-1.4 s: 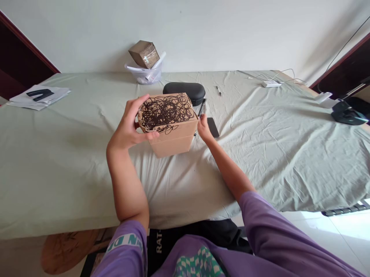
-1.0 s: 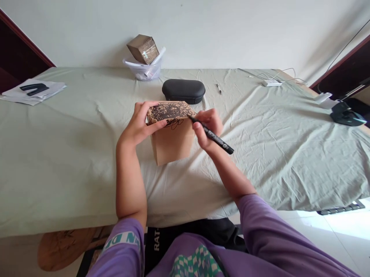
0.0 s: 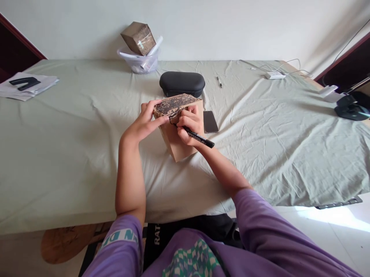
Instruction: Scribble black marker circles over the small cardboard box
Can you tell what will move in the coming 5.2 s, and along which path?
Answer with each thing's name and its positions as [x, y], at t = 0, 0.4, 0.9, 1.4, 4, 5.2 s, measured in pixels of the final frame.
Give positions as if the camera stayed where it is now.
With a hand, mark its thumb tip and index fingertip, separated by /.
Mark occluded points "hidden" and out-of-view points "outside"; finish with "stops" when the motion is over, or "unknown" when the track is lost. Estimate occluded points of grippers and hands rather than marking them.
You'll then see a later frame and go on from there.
scribbled cardboard box: [178, 128] [176, 127] [169, 124] [157, 119] [155, 114] [168, 113]
black marker: [195, 136] [193, 133] [194, 125] [196, 122] hidden hidden
black marker cap: [190, 128] [190, 128] [190, 128] [179, 104] hidden hidden
smartphone: [210, 122] [210, 122] [210, 122] [210, 122] hidden [213, 93]
right hand: [178, 125]/[180, 130] [174, 124]/[175, 124] [191, 126]/[189, 121] [179, 110]/[188, 107] unknown

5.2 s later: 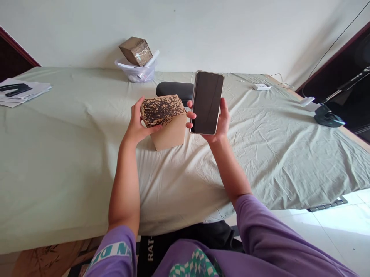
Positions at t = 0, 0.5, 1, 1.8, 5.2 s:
scribbled cardboard box: [165, 121] [164, 118] [163, 115] [150, 110] [169, 108]
smartphone: [207, 103] [174, 127] [204, 105] [205, 128] hidden
right hand: [222, 92]/[196, 100] [190, 111]/[159, 124] [221, 93]/[196, 96] [204, 124]/[204, 124] [189, 147]/[203, 77]

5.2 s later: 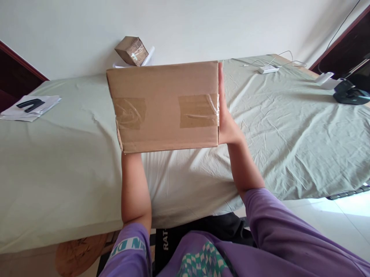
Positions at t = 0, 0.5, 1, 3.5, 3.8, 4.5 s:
scribbled cardboard box: [165, 106] [143, 82] [152, 85] hidden hidden [111, 84]
right hand: [190, 144]/[197, 68] [191, 147]/[207, 61] [170, 133]/[202, 67] unknown

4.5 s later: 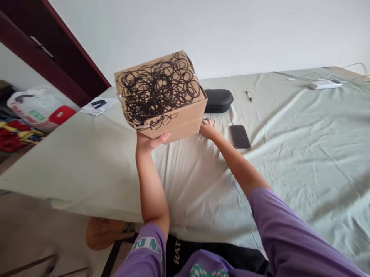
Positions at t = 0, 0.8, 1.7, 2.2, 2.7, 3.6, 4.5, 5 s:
scribbled cardboard box: [162, 96] [164, 99] [196, 114] [195, 109] [190, 120] [204, 132] [199, 132] [175, 134]
black marker: hidden [204, 130] [246, 100] [240, 104] [225, 111] [240, 122] [239, 113] [202, 136]
left hand: [170, 134]/[154, 110] [171, 133]/[153, 107] [185, 142]/[172, 111] [187, 141]/[181, 117] [178, 143]/[151, 96] [200, 155]/[189, 106] [190, 151]/[177, 106] [169, 145]/[152, 112]
right hand: [201, 131]/[197, 126] [201, 129]/[205, 133] [232, 89]/[235, 90] [231, 120]/[224, 87] [210, 140]/[213, 96] [212, 112]/[213, 116] [219, 98]/[215, 106] [202, 135]/[197, 130]

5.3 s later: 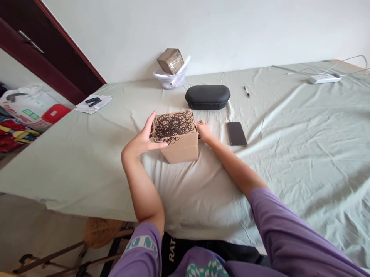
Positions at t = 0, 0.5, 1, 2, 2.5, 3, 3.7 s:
scribbled cardboard box: [176, 135] [177, 137] [177, 137] [177, 135] [177, 135] [179, 131] [170, 120]
black marker: [198, 134] [215, 125] [226, 126] [204, 103] hidden hidden hidden
black marker cap: [191, 124] [187, 107] [165, 121] [205, 113] hidden hidden hidden
smartphone: [236, 134] [236, 134] [236, 134] [236, 134] [236, 134] [221, 134] [195, 112]
left hand: [169, 145]/[156, 110] [163, 123]/[156, 106] [157, 113]/[160, 121] [174, 137]/[163, 111] [169, 146]/[157, 107] [172, 139]/[157, 106] [169, 131]/[144, 103]
right hand: [195, 133]/[192, 129] [192, 117]/[195, 108] [206, 117]/[196, 114] [198, 114]/[202, 119] [210, 125]/[220, 120] [220, 127]/[227, 120] [223, 93]/[205, 96]

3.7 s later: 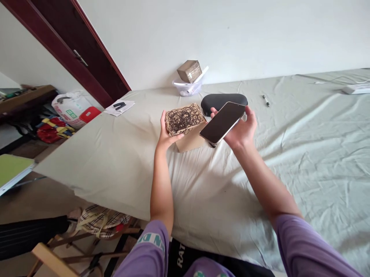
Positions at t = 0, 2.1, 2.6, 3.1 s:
scribbled cardboard box: [186, 125] hidden hidden [180, 116]
smartphone: [223, 122] hidden [153, 180] hidden
right hand: [242, 103]/[222, 105] [198, 132]/[168, 149] [194, 136]/[168, 154] [232, 112]/[198, 122]

